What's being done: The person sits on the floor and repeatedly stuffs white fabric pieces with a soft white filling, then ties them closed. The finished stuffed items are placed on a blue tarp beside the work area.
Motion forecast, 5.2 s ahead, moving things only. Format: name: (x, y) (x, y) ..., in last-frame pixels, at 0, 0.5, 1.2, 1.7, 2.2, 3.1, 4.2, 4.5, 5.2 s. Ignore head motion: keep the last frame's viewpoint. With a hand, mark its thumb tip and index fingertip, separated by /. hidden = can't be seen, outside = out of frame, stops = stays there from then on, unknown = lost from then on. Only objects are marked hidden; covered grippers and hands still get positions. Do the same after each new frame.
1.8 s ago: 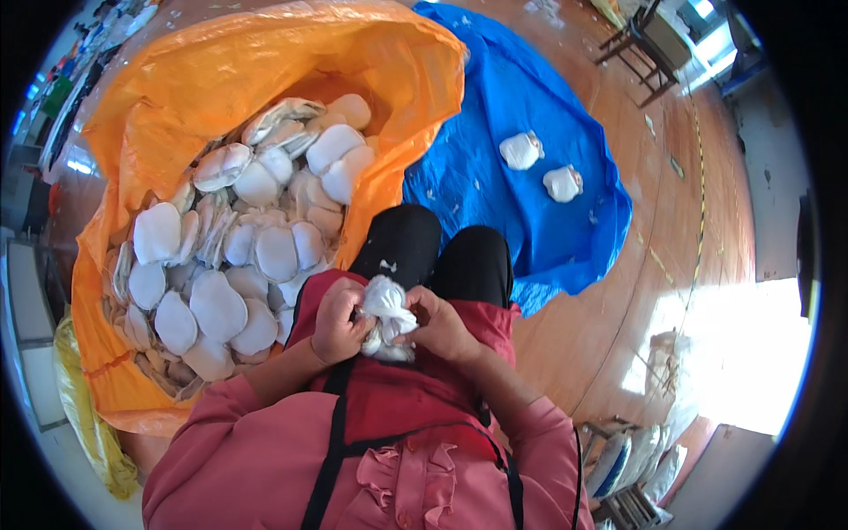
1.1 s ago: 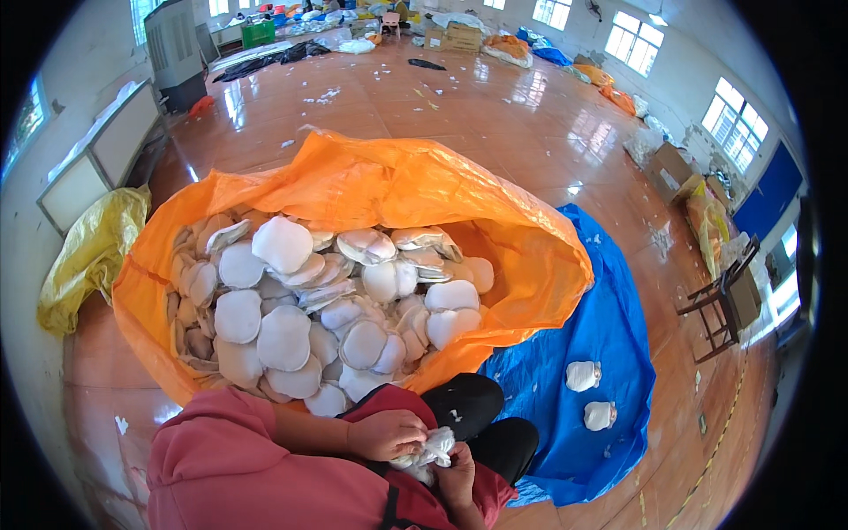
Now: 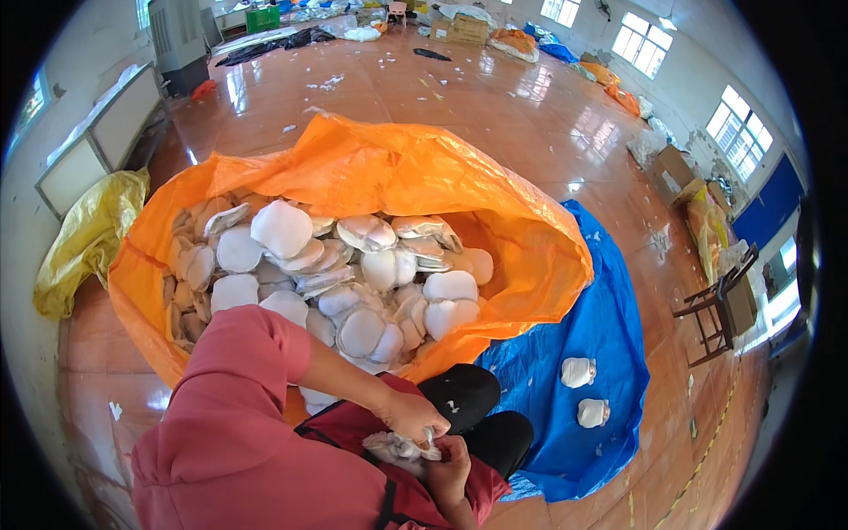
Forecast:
white and gray plush toy skin: (401, 449) (435, 449) (420, 445) (433, 443) (442, 461) (434, 480) (470, 479) (479, 467) (473, 422)
left hand: (424, 452)/(428, 437) (453, 436)/(456, 428) (445, 436)/(450, 420) (428, 452)/(447, 428) (440, 473)/(449, 447) (433, 488)/(440, 470) (445, 480)/(481, 462) (454, 473)/(485, 450) (476, 428)/(486, 405)
right hand: (423, 450)/(435, 446) (443, 455)/(458, 443) (430, 456)/(440, 455) (443, 450)/(451, 456) (453, 472)/(472, 446) (455, 463)/(456, 462) (525, 454)/(512, 457) (529, 444)/(518, 446) (474, 432)/(493, 404)

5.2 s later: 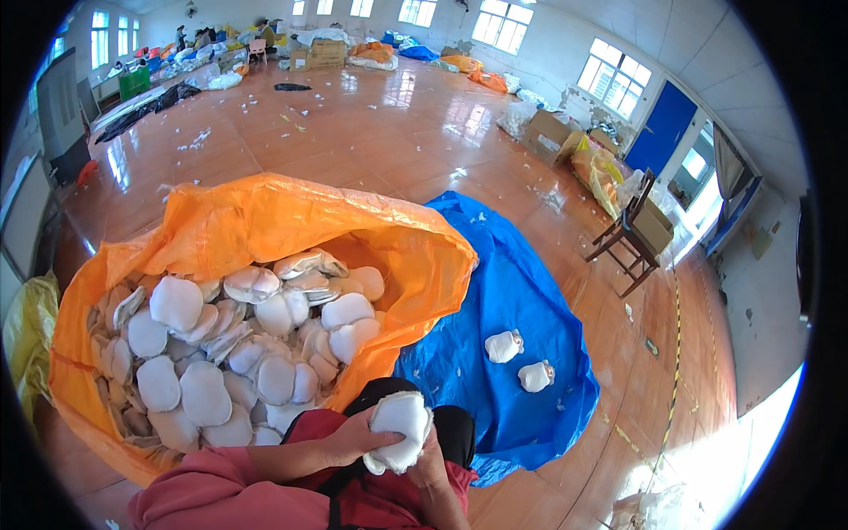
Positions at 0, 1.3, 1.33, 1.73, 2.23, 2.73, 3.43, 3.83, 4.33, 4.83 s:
white and gray plush toy skin: (400, 431) (386, 463) (386, 463) (376, 468) (378, 455) (370, 429) (369, 435) (364, 435) (358, 433) (357, 428)
left hand: (401, 435)/(406, 411) (397, 448)/(398, 444) (398, 453)/(397, 446) (375, 471)/(373, 452) (362, 452)/(362, 443) (356, 418)/(355, 409) (367, 442)/(372, 419) (373, 438)/(372, 419) (357, 430)/(351, 418) (353, 412)/(346, 402)
right hand: (405, 439)/(416, 407) (394, 454)/(402, 435) (393, 454)/(402, 435) (382, 465)/(380, 448) (379, 474)/(383, 441) (376, 450)/(378, 416) (364, 437)/(369, 427) (361, 435)/(366, 429) (361, 436)/(370, 429) (369, 427)/(372, 420)

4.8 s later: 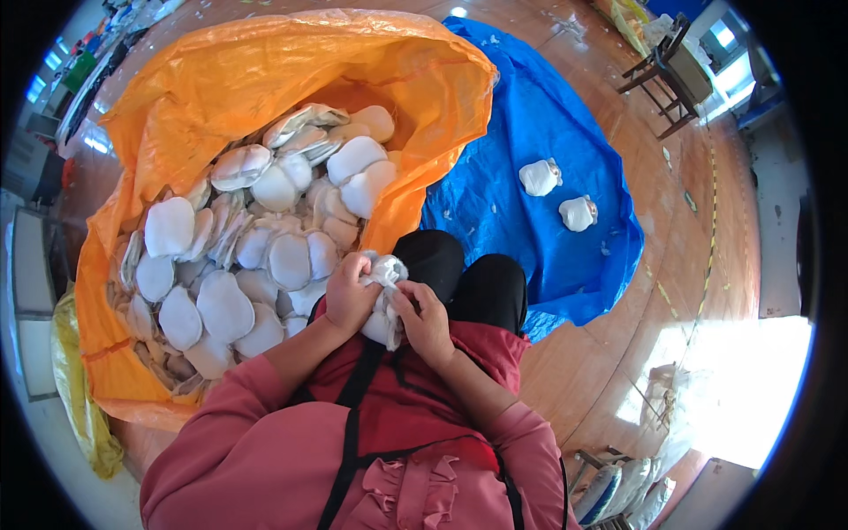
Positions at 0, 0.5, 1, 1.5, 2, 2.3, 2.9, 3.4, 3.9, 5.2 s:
white and gray plush toy skin: (384, 299) (390, 315) (391, 317) (406, 349) (434, 309) (435, 299) (411, 343) (411, 356) stops
left hand: (378, 279)/(366, 270) (389, 301)/(380, 288) (397, 307)/(387, 290) (401, 356)/(413, 343) (423, 343)/(433, 297) (419, 320)/(430, 281) (411, 365)/(422, 338) (401, 382)/(426, 311) (410, 378)/(424, 348) (408, 358)/(410, 337)
right hand: (398, 296)/(400, 285) (410, 291)/(409, 299) (408, 307)/(406, 308) (421, 361)/(423, 371) (441, 318)/(435, 345) (433, 309)/(430, 337) (410, 328)/(423, 300) (421, 316)/(411, 321) (411, 308)/(404, 320) (437, 358)/(419, 332)

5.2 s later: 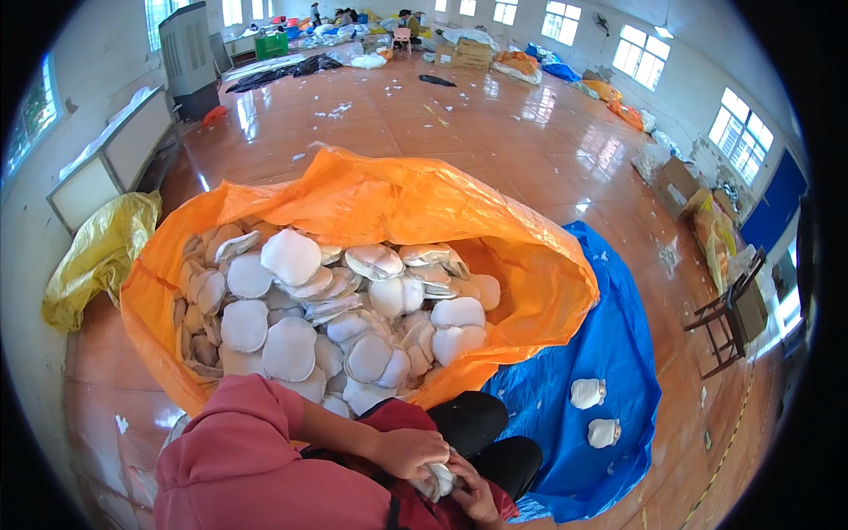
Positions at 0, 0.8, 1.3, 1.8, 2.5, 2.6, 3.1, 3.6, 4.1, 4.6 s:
white and gray plush toy skin: (435, 480) (437, 475) (405, 462) (419, 467) (439, 475) (437, 480) (430, 478) (421, 469) (438, 458) (446, 458)
left hand: (426, 478)/(439, 464) (442, 479)/(444, 461) (416, 466)/(421, 456) (416, 457)/(429, 452) (433, 465)/(445, 459) (425, 478)/(441, 469) (402, 486)/(422, 471) (400, 474)/(422, 456) (435, 462)/(445, 441) (440, 459)/(446, 444)
right hand: (448, 489)/(447, 465) (435, 472)/(443, 462) (423, 468)/(430, 456) (426, 474)/(430, 450) (433, 468)/(445, 460) (434, 469)/(445, 463) (429, 486)/(444, 454) (441, 472)/(427, 457) (450, 451)/(452, 445) (456, 440)/(450, 440)

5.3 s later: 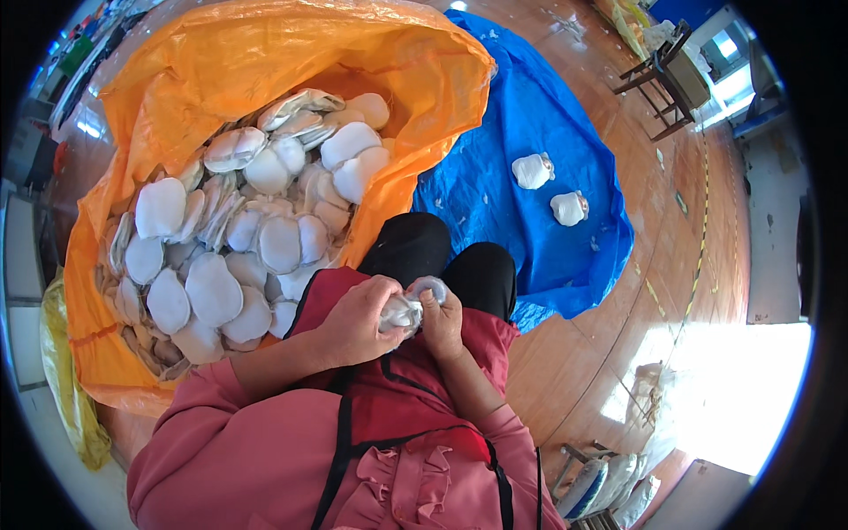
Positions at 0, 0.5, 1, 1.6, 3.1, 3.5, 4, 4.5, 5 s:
white and gray plush toy skin: (408, 307) (414, 300) (408, 288) (415, 301) (431, 279) (426, 294) (426, 279) (426, 289) (423, 312)
left hand: (400, 330)/(397, 294) (408, 309)/(406, 277) (408, 275)/(398, 257) (418, 287)/(421, 276) (423, 305)/(423, 293) (431, 289)/(439, 249) (432, 245)/(422, 231) (422, 263)/(425, 249) (402, 308)/(420, 271)
right hand: (418, 290)/(409, 291) (420, 287)/(418, 285) (416, 274)/(424, 262) (443, 293)/(451, 284) (429, 312)/(442, 274) (427, 307)/(432, 274) (425, 305)/(447, 276) (429, 298)/(430, 290) (422, 307)/(425, 302)

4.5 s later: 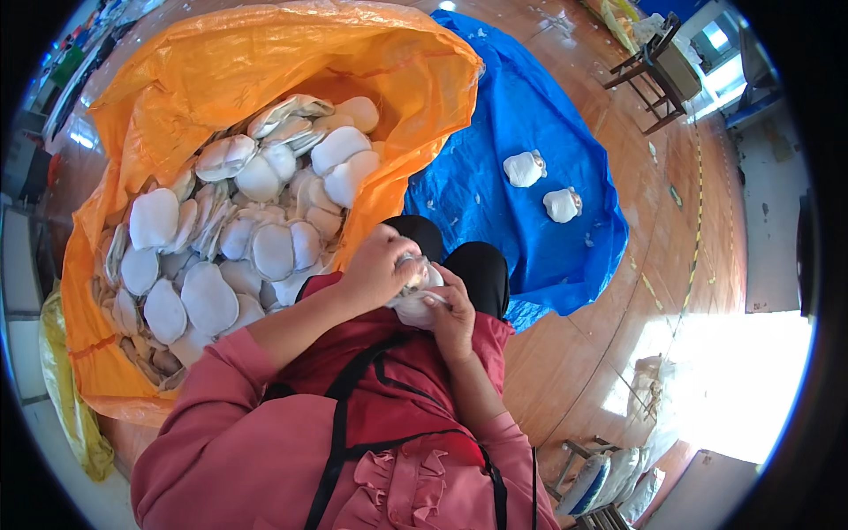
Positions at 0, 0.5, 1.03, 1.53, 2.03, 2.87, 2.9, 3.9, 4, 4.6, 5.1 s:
white and gray plush toy skin: (419, 291) (417, 315) (407, 349) (411, 347) (410, 340) (399, 315) (397, 315) (400, 367) (399, 369) (397, 351) (402, 338)
left hand: (414, 266)/(416, 251) (395, 312)/(412, 274) (376, 341)/(394, 311) (387, 360)/(406, 315) (398, 341)/(405, 322) (406, 299)/(409, 291) (406, 297)/(408, 291) (382, 351)/(387, 335) (380, 349)/(385, 334) (378, 308)/(381, 307) (389, 303)/(389, 294)
right hand: (422, 301)/(423, 293) (415, 310)/(417, 305) (407, 339)/(408, 334) (419, 342)/(419, 331) (415, 351)/(420, 339) (409, 325)/(419, 312) (408, 324)/(417, 312) (413, 367)/(416, 357) (415, 369)/(423, 362) (414, 355)/(427, 353) (405, 345)/(411, 321)

